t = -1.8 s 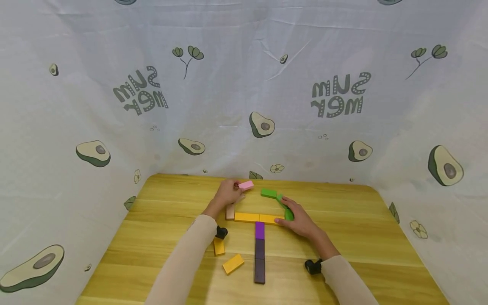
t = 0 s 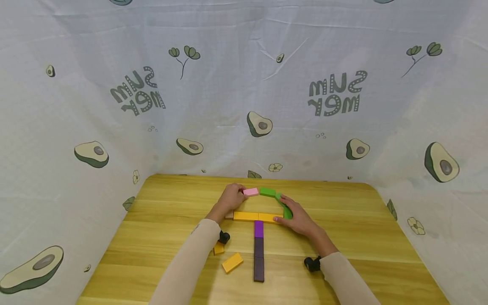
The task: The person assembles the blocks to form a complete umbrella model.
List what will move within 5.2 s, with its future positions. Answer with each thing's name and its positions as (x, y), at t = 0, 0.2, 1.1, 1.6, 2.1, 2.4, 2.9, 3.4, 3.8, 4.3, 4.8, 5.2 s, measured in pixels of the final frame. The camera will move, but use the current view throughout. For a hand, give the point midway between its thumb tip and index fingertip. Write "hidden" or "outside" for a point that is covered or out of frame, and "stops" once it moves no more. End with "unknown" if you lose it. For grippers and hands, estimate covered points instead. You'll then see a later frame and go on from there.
left hand: (256, 194) (258, 194) (266, 206) unknown

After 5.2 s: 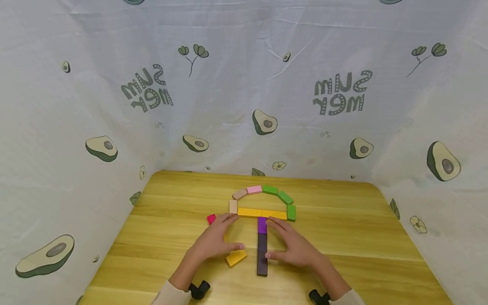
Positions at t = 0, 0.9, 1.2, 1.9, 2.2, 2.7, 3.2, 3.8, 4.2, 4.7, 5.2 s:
yellow rectangular block: (236, 258) (236, 258) (237, 256) (242, 270) (247, 278) (249, 280) stops
left hand: (251, 232) (255, 258) (253, 257) (256, 275) (260, 283) (264, 284) (265, 285) (266, 285) (267, 285) (262, 271) (238, 242)

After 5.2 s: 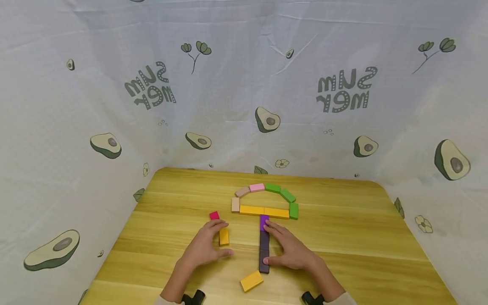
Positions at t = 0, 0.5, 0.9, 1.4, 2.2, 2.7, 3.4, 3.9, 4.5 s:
yellow rectangular block: (224, 236) (224, 236) (224, 234) (224, 235) (227, 246) (230, 259) (229, 261) (232, 265) (234, 268)
left hand: (240, 240) (238, 237) (237, 238) (237, 238) (241, 251) (244, 264) (242, 266) (245, 270) (246, 272)

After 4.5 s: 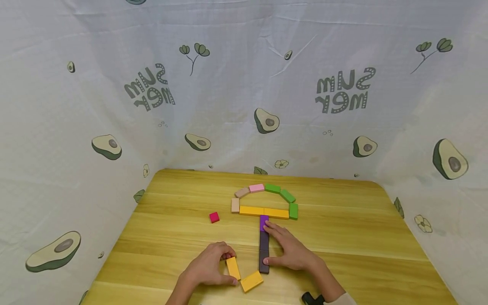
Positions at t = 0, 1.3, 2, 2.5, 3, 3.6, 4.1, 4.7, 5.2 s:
small red cube: (214, 217) (214, 217) (214, 217) (215, 217) (214, 219) (225, 232) (231, 245) (232, 249) (231, 252)
left hand: (246, 273) (243, 257) (226, 223) (225, 220) (224, 221) (236, 236) (242, 248) (242, 249) (241, 253)

